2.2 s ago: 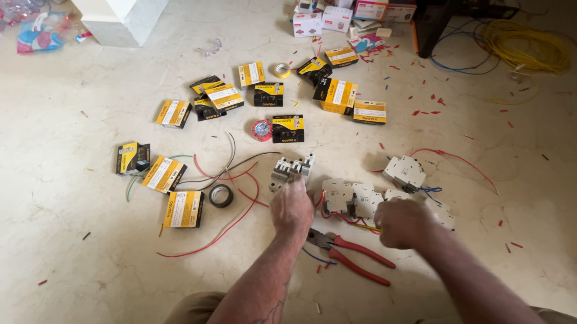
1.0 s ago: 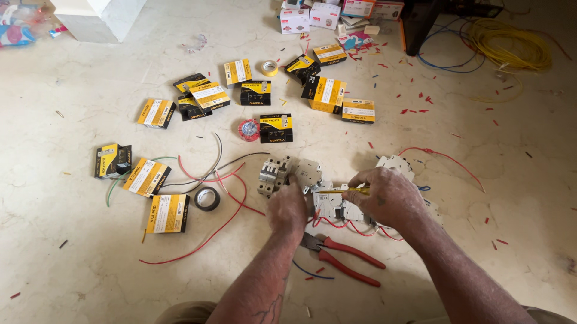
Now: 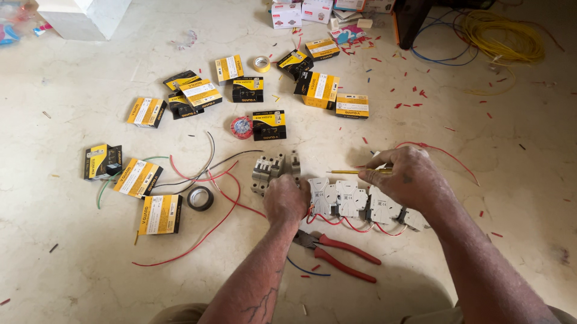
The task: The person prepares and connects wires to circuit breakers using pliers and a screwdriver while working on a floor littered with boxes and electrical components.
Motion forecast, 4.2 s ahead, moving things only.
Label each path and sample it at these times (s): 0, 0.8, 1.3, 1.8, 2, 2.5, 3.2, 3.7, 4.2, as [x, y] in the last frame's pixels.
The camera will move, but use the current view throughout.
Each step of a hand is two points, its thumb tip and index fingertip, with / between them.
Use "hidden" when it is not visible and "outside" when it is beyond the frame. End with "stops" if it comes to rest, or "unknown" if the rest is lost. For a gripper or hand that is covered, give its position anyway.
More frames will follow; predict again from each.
yellow screwdriver: [360, 172] [353, 177] [353, 178] [346, 180] [345, 183] [346, 180] [343, 185] [340, 185] [352, 169]
white single-pole circuit breaker: [295, 166] [318, 171] [319, 171] [319, 172] [321, 175] [319, 172] [319, 173] [319, 172] [312, 168]
left hand: [305, 177]/[293, 187] [316, 182]/[308, 187] [318, 187]/[309, 188] [319, 192]/[311, 195] [320, 192]/[313, 193] [318, 193]/[308, 194] [317, 193]/[308, 194] [316, 192]/[308, 194] [309, 183]/[302, 188]
right hand: [359, 175]/[368, 167] [352, 180]/[361, 173] [354, 180]/[361, 172] [344, 188]/[344, 175] [341, 190]/[343, 181] [345, 188]/[351, 176] [338, 191]/[350, 184] [336, 191]/[342, 183] [353, 173]/[360, 165]

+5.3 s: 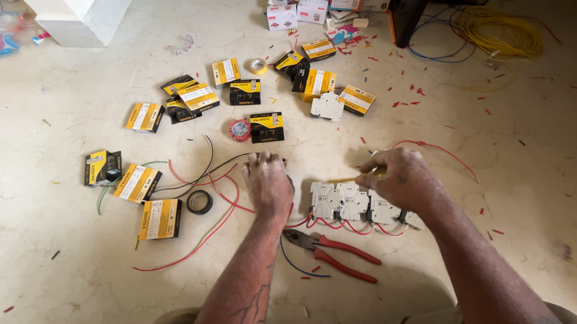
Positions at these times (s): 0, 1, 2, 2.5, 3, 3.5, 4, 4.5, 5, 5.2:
yellow screwdriver: [356, 178] [349, 178] [340, 185] [341, 190] [341, 189] [333, 199] [334, 195] [337, 191] [341, 188] [339, 186]
left hand: [278, 175]/[274, 165] [301, 155]/[299, 157] [317, 166]/[294, 173] [305, 164]/[294, 165] [308, 165]/[311, 171] [307, 166]/[301, 163] [300, 167]/[292, 162] [285, 157]/[290, 161] [278, 150]/[296, 160] [277, 150]/[295, 160]
right hand: [359, 182]/[362, 171] [352, 177]/[359, 174] [343, 191]/[346, 175] [343, 193]/[345, 187] [354, 185]/[352, 191] [337, 199]/[342, 217] [338, 190]/[340, 199] [348, 187]/[352, 198] [354, 178]/[351, 188] [351, 183]/[347, 183]

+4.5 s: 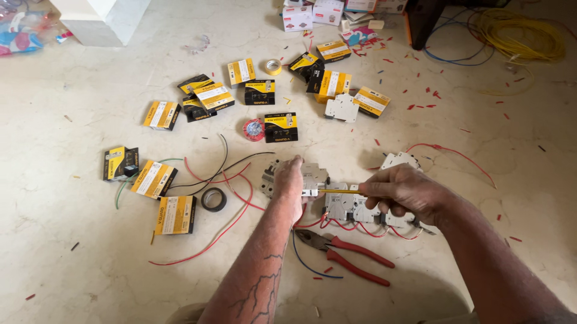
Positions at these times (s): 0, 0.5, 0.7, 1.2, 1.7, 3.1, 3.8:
left hand: [299, 157]/[303, 161] [292, 150]/[309, 161] stops
right hand: [362, 188]/[366, 199] [369, 180]/[366, 189] [366, 185]/[361, 185] [366, 188]/[362, 183] [366, 190]/[364, 184] [365, 183]/[362, 179] [365, 192]/[363, 191]

